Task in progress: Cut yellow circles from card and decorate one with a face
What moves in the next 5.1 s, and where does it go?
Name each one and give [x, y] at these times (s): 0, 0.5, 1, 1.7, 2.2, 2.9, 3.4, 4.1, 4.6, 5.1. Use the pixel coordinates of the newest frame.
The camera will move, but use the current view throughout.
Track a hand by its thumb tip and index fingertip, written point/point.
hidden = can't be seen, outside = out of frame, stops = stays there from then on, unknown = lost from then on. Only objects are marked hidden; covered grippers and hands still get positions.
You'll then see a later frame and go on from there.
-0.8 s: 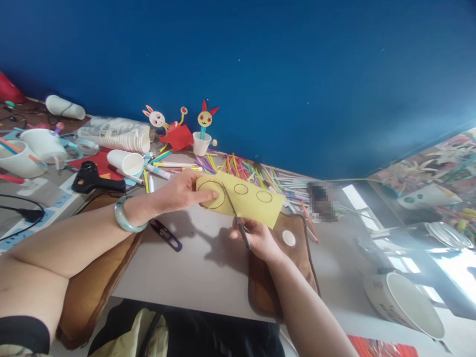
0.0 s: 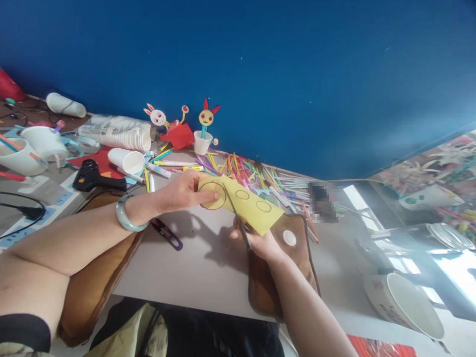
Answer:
black-handled scissors: [238, 219] [239, 220] [239, 220] [239, 220] [239, 219] [229, 231] [234, 218] stops
yellow card sheet with drawn circles: [248, 203] [247, 204] [248, 204] [244, 211] [245, 211] [226, 185] [233, 190] [237, 207] stops
yellow card circle: [213, 195] [212, 193] [213, 193] [213, 194] [213, 195] [203, 176] [204, 177] [212, 196] [213, 199] [213, 199]
left hand: [222, 195]/[222, 197] [221, 195]/[216, 197] [223, 191]/[212, 199] [222, 195]/[216, 201] [221, 195]/[216, 199] [209, 175]/[209, 179] [211, 177]/[208, 184] [214, 195]/[212, 201] [218, 200]/[225, 204] [222, 200]/[224, 204]
right hand: [228, 230]/[236, 228] [228, 231]/[237, 228] [228, 230]/[239, 228] [226, 231]/[240, 231] [229, 233]/[241, 234] [233, 250]/[230, 248] [223, 232]/[237, 234] [228, 231]/[229, 230] [228, 231]/[231, 230] [229, 231]/[233, 231]

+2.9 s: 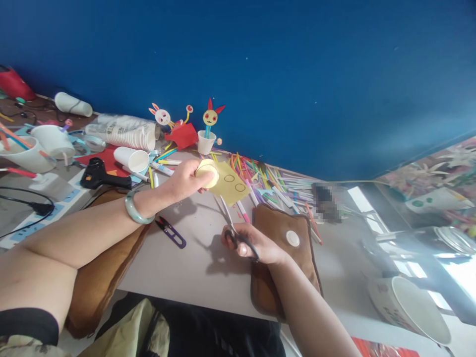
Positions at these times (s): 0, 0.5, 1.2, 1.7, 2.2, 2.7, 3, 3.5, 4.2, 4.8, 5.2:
black-handled scissors: [233, 230] [237, 218] stops
yellow card sheet with drawn circles: [230, 184] [238, 190] [241, 207] [242, 207] [244, 207] [244, 207] [244, 207] [245, 208] [245, 210] [247, 212] [248, 213]
yellow card circle: [207, 176] [209, 177] [216, 195] stops
left hand: [213, 174]/[214, 178] [216, 176]/[212, 184] [218, 195]/[216, 200] [223, 199]/[229, 203] [226, 200]/[228, 203] [227, 200]/[226, 203] [226, 199]/[225, 204] [226, 199]/[227, 202] [225, 198]/[229, 203] [222, 197]/[224, 200] [224, 197]/[225, 199]
right hand: [237, 249]/[234, 247] [227, 231]/[240, 233] [232, 230]/[233, 230] [232, 230]/[234, 229] [233, 230]/[237, 230] [234, 231]/[238, 230] [235, 231]/[238, 230] [235, 231]/[239, 231] stops

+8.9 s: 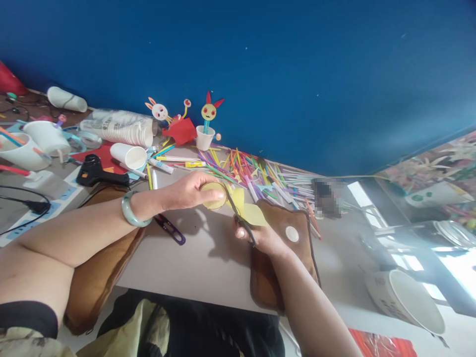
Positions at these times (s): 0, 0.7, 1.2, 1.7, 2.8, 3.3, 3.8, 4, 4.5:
yellow card sheet with drawn circles: [246, 209] [245, 209] [245, 209] [244, 209] [244, 199] [228, 198] [230, 189] [232, 191] [235, 194]

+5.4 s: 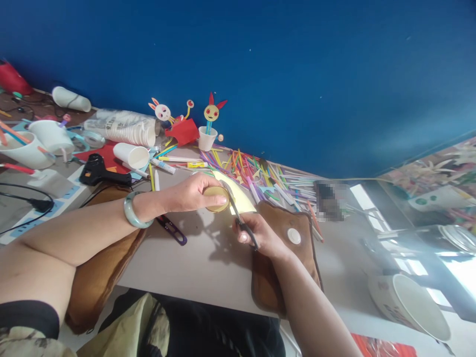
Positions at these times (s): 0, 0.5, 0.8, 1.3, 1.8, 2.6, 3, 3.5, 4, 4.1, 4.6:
black-handled scissors: [239, 218] [240, 219] [240, 220] [240, 222] [240, 223] [239, 221] [244, 208] [254, 206] [243, 210] [239, 211] [235, 214]
yellow card sheet with drawn circles: [239, 195] [239, 195] [241, 196] [243, 196] [239, 200] [236, 198] [255, 189] [252, 196] stops
yellow card circle: [216, 198] [215, 199] [214, 200] [211, 202] [210, 202] [208, 201] [210, 190] [210, 182] [214, 192] [215, 194] [219, 190]
left hand: [228, 200]/[225, 203] [227, 200]/[221, 204] [224, 202]/[226, 204] [224, 204]/[225, 207] [222, 206]/[221, 207] [219, 206]/[214, 209] [221, 191]/[214, 202] [219, 179]/[224, 185] [223, 191]/[218, 182] [222, 191]/[219, 182] [225, 186]/[216, 183]
right hand: [237, 237]/[243, 236] [236, 238]/[244, 236] [236, 240]/[247, 236] [236, 242]/[249, 236] [236, 240]/[250, 235] [232, 238]/[251, 232] [235, 219]/[251, 224] [240, 209]/[249, 216] [235, 221]/[238, 224] [233, 224]/[236, 228] [230, 228]/[233, 233]

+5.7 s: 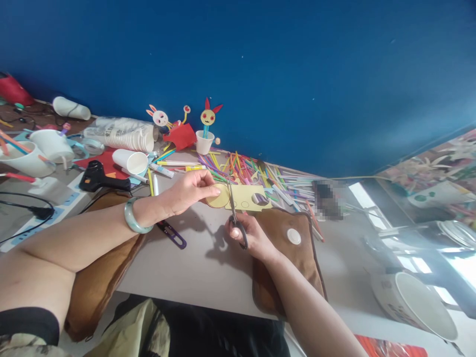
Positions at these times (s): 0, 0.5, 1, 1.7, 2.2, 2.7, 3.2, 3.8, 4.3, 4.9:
left hand: [222, 190]/[211, 189] [223, 190]/[211, 189] [223, 190]/[210, 189] [222, 190]/[212, 188] [223, 192]/[213, 190] [221, 185]/[211, 185] [222, 186]/[211, 186] [222, 186]/[210, 187] [222, 186]/[212, 186] [220, 192]/[221, 186]

